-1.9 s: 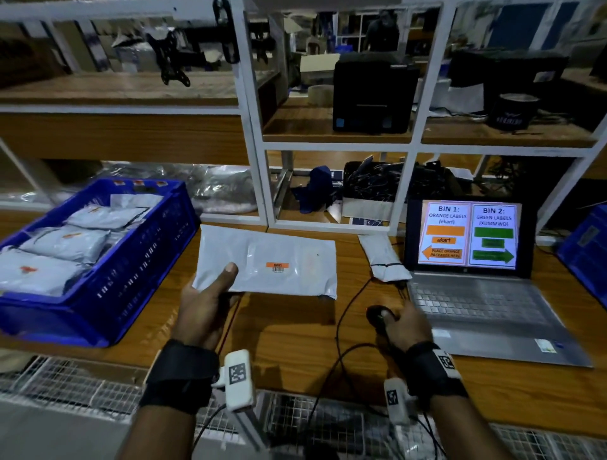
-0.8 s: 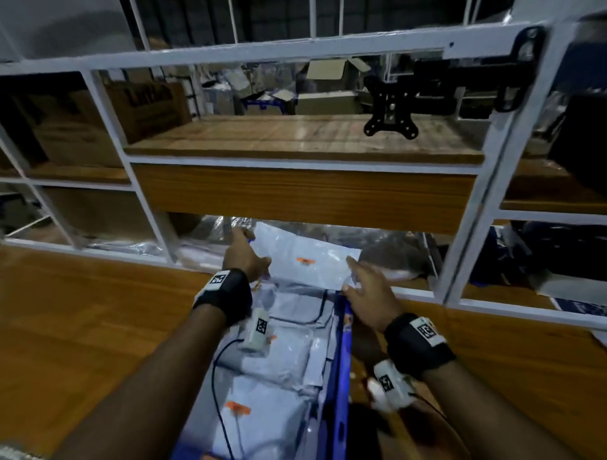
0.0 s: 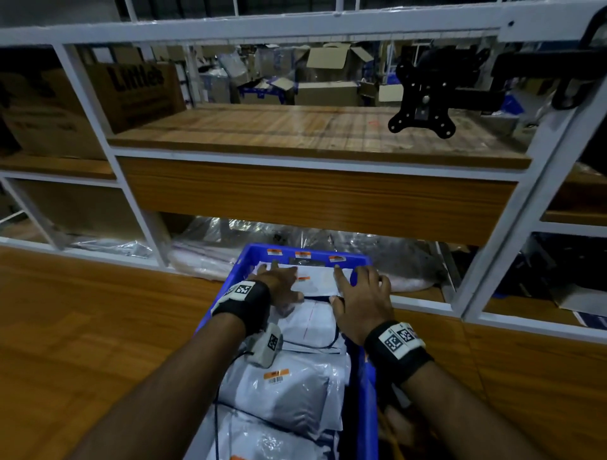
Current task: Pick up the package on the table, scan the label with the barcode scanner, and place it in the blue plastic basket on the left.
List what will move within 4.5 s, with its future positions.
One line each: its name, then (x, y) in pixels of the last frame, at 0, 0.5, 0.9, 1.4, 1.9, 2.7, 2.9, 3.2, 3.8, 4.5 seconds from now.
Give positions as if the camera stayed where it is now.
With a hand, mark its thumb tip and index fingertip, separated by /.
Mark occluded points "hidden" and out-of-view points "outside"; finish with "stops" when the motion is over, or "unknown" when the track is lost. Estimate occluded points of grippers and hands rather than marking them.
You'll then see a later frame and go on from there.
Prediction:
wide white package with orange label: (311, 281) (305, 279) (313, 278) (255, 266) stops
left hand: (301, 295)/(293, 275) (303, 301)/(305, 285) (305, 273)/(307, 271) (482, 262)/(472, 256) outside outside/(556, 413) outside/(556, 411) outside/(563, 413) outside outside
right hand: (333, 298)/(339, 270) (340, 307)/(335, 287) (343, 296)/(344, 281) (508, 342)/(499, 326) outside outside outside outside outside outside

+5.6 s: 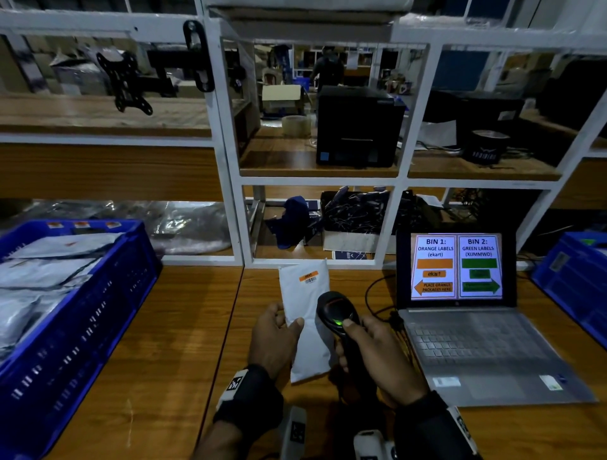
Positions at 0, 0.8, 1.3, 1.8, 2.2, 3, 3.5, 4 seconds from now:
narrow white package with orange label: (307, 318) (311, 320) (312, 321) (294, 317) (255, 312) outside outside outside
black handheld barcode scanner: (339, 316) (340, 312) (342, 313) (368, 350) (369, 362) (147, 412) hidden hidden
left hand: (299, 320)/(295, 308) (303, 321)/(298, 307) (304, 322)/(300, 310) (287, 319)/(280, 310) (247, 316)/(240, 310) outside outside outside
right hand: (345, 322)/(338, 328) (347, 318)/(340, 325) (349, 319)/(342, 324) (359, 376)/(368, 358) (373, 381)/(377, 372) outside/(19, 290) outside (37, 283)/(4, 269)

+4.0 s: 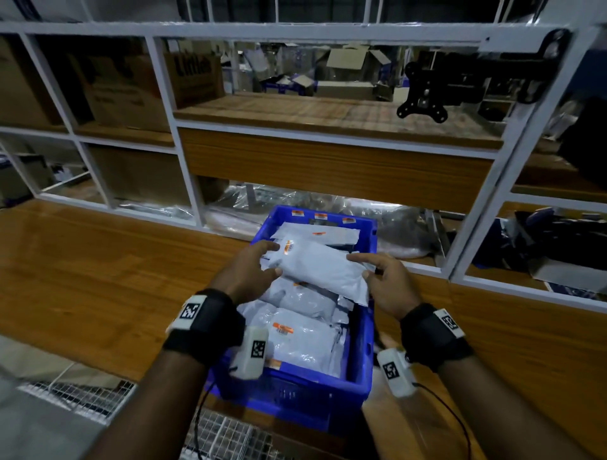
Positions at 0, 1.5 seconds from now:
left hand: (282, 269)/(279, 244) (299, 268)/(305, 246)
right hand: (364, 273)/(348, 257) (338, 273)/(333, 252)

